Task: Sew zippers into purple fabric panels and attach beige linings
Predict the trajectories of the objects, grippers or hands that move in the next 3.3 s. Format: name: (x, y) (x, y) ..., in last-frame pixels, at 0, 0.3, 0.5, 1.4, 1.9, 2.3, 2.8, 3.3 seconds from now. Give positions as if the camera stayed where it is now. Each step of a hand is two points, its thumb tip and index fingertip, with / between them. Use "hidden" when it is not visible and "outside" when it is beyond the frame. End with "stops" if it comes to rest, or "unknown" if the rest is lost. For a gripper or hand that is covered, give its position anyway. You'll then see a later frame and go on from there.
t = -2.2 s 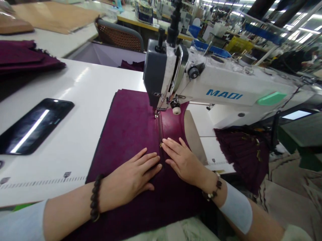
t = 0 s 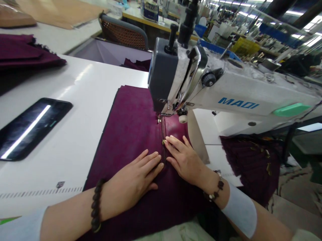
purple fabric panel with zipper and beige lining: (151, 147) (151, 145) (151, 143) (149, 119) (150, 117) (150, 116) stops
left hand: (159, 183)/(165, 166) (158, 182)/(164, 164) (159, 179)/(164, 162) (155, 144)/(162, 138) (159, 150)/(164, 138) (159, 150)/(163, 135) (159, 150)/(163, 137) (158, 147)/(163, 134)
right hand: (169, 156)/(163, 143) (169, 155)/(163, 141) (169, 152)/(163, 139) (165, 130)/(162, 120) (166, 127)/(161, 120) (164, 127)/(161, 122) (164, 128)/(162, 122) (164, 127)/(163, 125)

